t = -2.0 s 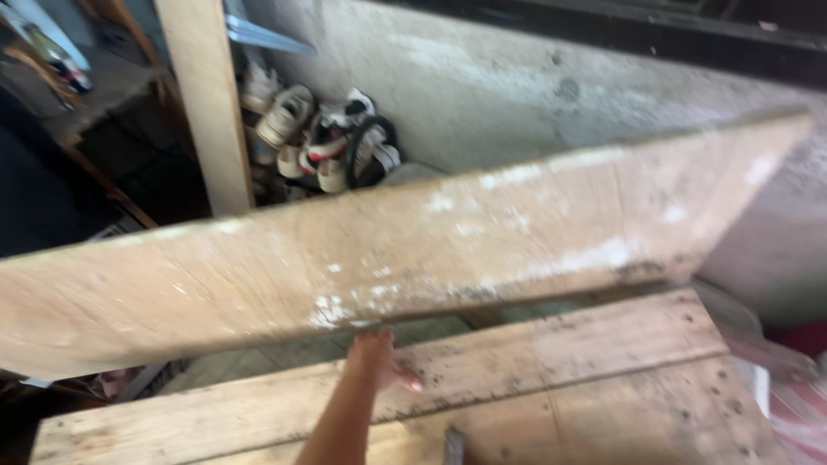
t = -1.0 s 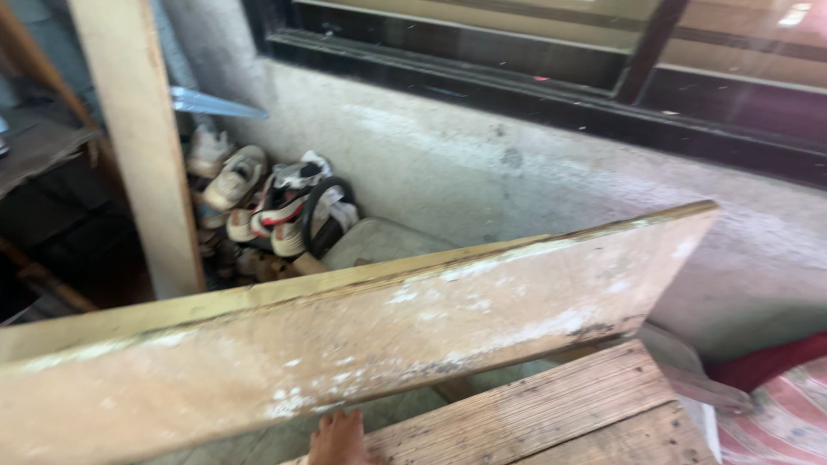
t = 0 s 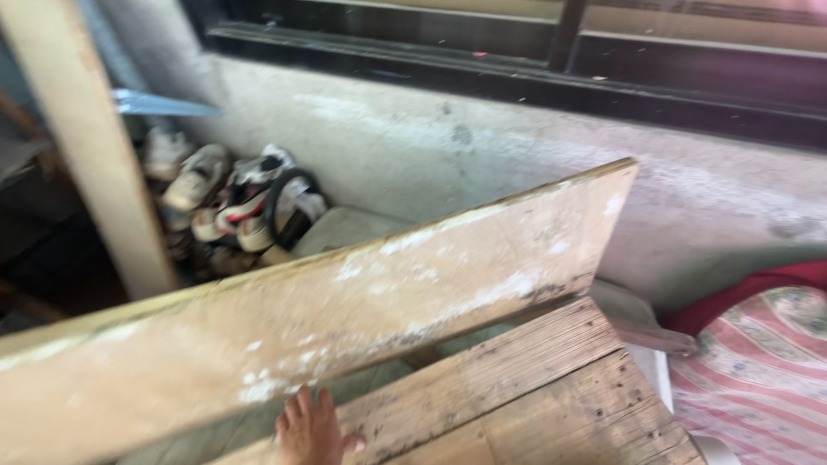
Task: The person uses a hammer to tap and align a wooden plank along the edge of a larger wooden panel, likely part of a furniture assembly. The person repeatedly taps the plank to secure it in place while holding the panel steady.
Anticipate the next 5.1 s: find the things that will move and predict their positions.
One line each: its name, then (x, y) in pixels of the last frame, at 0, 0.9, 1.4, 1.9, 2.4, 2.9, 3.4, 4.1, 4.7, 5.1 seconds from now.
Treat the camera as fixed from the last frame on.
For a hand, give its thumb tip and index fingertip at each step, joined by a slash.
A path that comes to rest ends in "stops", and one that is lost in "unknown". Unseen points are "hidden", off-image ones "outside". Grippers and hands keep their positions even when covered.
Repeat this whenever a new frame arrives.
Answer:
claw hammer with metal handle: hidden outside outside outside (489, 453) (395, 335) (423, 287) (406, 292) (409, 232) (409, 231)
long pale wooden plank: (168, 304) (168, 304) (168, 304) (168, 304) (168, 304) (168, 304) (168, 304) (168, 304) (168, 304) (195, 257)
left hand: (358, 444)/(324, 395) (274, 453)/(250, 366) outside/(279, 405) outside/(279, 376) (257, 294)/(199, 228) (221, 257)/(203, 215) (294, 275)/(285, 226) (299, 298)/(281, 281) (310, 294)/(298, 295) (312, 262)/(297, 258)
right hand: outside outside/(557, 462) outside outside outside/(527, 447) (392, 363)/(421, 359) (412, 335)/(435, 343) (383, 319)/(416, 336) (398, 258)/(433, 249) (400, 261)/(431, 263)

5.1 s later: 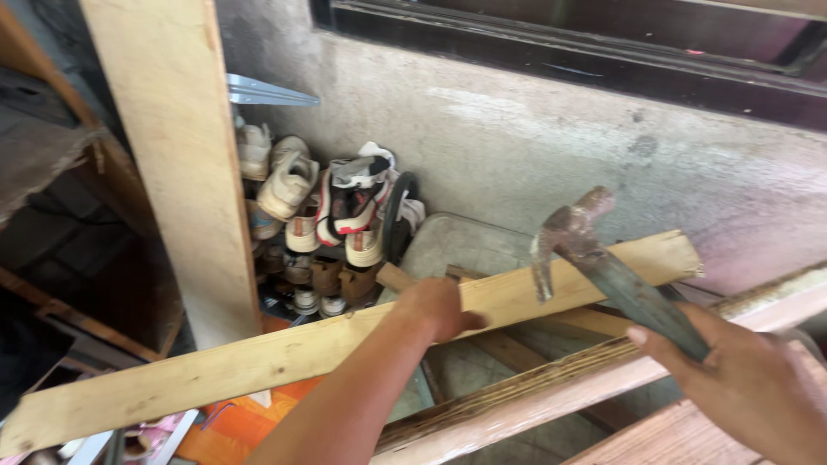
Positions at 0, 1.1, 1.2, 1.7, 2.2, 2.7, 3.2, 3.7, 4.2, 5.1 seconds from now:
claw hammer with metal handle: (633, 294) (623, 268) (620, 271) (619, 261) (621, 275) (626, 261) (681, 240) (795, 277) outside outside
long pale wooden plank: (375, 333) (405, 342) (404, 342) (406, 338) (411, 331) (441, 318) (489, 291) (526, 306) (569, 368) (548, 359)
left hand: (488, 324)/(448, 309) (446, 351)/(431, 303) (444, 355)/(429, 294) (438, 363)/(424, 303) (416, 371)/(420, 307) (416, 365)/(432, 275) (464, 359)/(476, 239) (523, 394)/(561, 226) outside/(604, 287) (595, 460)/(575, 286)
right hand: (641, 340)/(662, 338) (646, 307)/(669, 293) (636, 309)/(661, 300) (631, 291)/(650, 268) (633, 309)/(675, 304) (615, 286)/(649, 280) (677, 274)/(707, 225) (790, 320)/(809, 267) outside outside

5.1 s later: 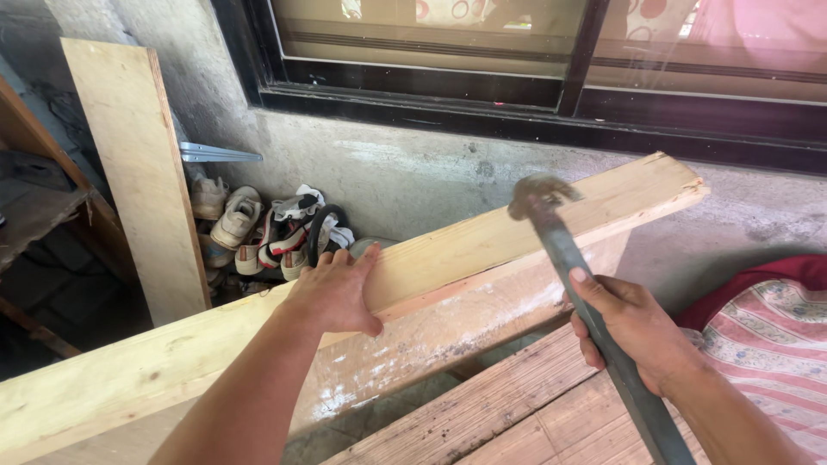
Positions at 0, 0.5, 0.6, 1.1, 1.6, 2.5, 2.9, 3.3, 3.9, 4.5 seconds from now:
claw hammer with metal handle: (588, 310) (601, 321) (604, 338) (579, 373) (631, 347) (643, 349) (663, 358) (663, 363) (640, 332) (650, 322)
long pale wooden plank: (362, 291) (359, 283) (360, 280) (391, 274) (403, 269) (402, 275) (410, 275) (413, 276) (403, 269) (401, 268)
left hand: (375, 337)/(371, 243) (378, 337)/(371, 242) (375, 334)/(371, 242) (463, 294)/(445, 214) (457, 302)/(438, 218) (461, 309)/(431, 229) (463, 308)/(433, 230) (461, 304)/(435, 226) (458, 300)/(429, 221) (463, 294)/(438, 221)
right hand: (573, 268)/(572, 310) (610, 297)/(587, 289) (639, 311)/(599, 303) (655, 304)/(592, 290) (652, 286)/(629, 301) (656, 273)/(642, 285) (655, 284)/(654, 288) (662, 284)/(655, 290) (660, 279)/(640, 288) (671, 273)/(646, 284)

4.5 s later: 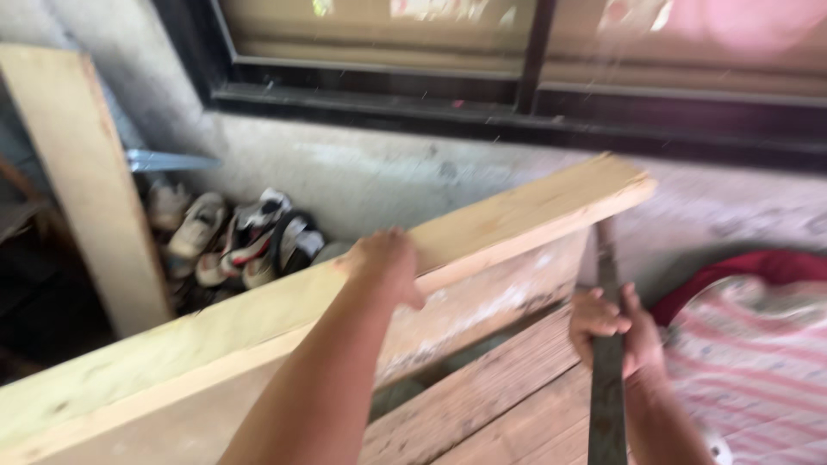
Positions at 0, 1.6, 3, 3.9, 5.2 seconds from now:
claw hammer with metal handle: (607, 336) (558, 285) (599, 303) (614, 315) (588, 314)
long pale wooden plank: (349, 287) (333, 307) (338, 299) (347, 296) (345, 296)
left hand: (413, 313)/(390, 236) (410, 324)/(392, 270) (397, 319)/(370, 243) stops
right hand: (628, 284)/(602, 296) (570, 289)/(562, 300) (605, 279)/(592, 293) (611, 281)/(599, 291) (595, 292)/(582, 301)

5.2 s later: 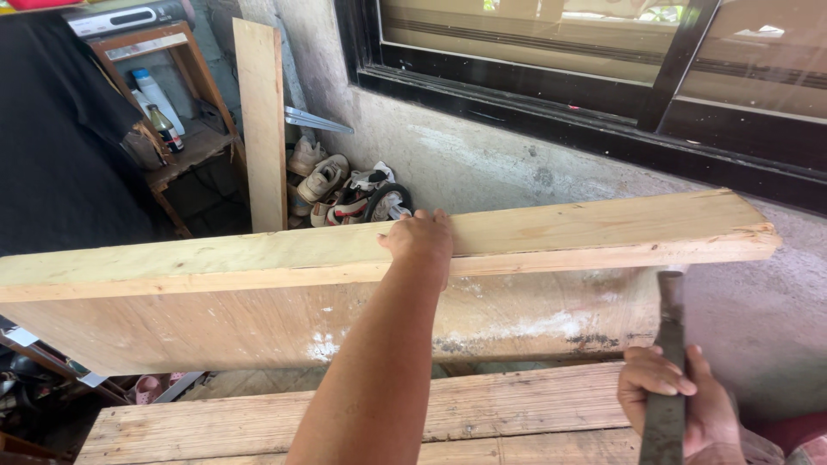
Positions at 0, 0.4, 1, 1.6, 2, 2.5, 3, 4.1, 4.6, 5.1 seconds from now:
claw hammer with metal handle: (668, 368) (671, 375) (680, 371) (663, 372) (676, 382) (693, 375) (703, 329) (785, 296) (750, 262) (750, 261)
long pale wooden plank: (394, 252) (396, 251) (397, 248) (395, 247) (396, 248) (391, 249) (398, 249) (447, 252) (444, 247) (428, 256)
left hand: (430, 290)/(434, 206) (430, 293)/(434, 208) (431, 291)/(433, 208) (427, 286)/(432, 207) (428, 282)/(432, 205) (430, 268)/(427, 207) (431, 245)/(422, 208) (508, 234)/(491, 204) (508, 243)/(494, 208) (485, 256)/(480, 220)
right hand: (690, 346)/(663, 349) (696, 343)/(667, 349) (710, 340)/(674, 351) (694, 336)/(662, 343) (725, 337)/(678, 346) (769, 350)/(696, 359) (724, 282)/(678, 324) (742, 297)/(787, 329) (709, 265)/(759, 296) (718, 270)/(759, 294)

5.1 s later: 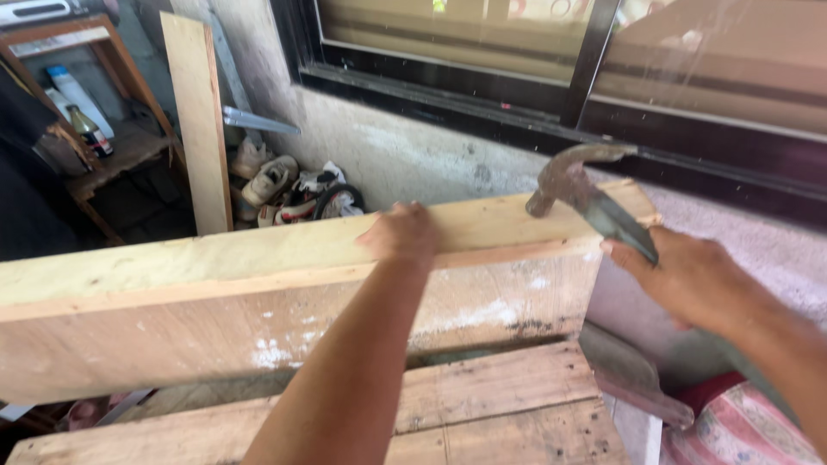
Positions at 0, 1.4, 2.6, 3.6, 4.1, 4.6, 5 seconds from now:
claw hammer with metal handle: (633, 239) (549, 223) (441, 231) (424, 229) (418, 243) (371, 264) (348, 355)
long pale wooden plank: (362, 248) (347, 242) (296, 251) (275, 248) (266, 252) (262, 251) (264, 260)
left hand: (417, 246)/(413, 212) (398, 241)/(398, 198) (329, 239)/(320, 216) (297, 254)/(291, 223) (281, 266)/(271, 219) (271, 253)/(274, 217) (279, 237)/(274, 220)
right hand: (607, 248)/(642, 267) (532, 234)/(573, 261) (419, 241)/(465, 260) (406, 242)/(449, 258) (400, 258)/(442, 280) (354, 276)/(379, 306) (337, 329)/(328, 355)

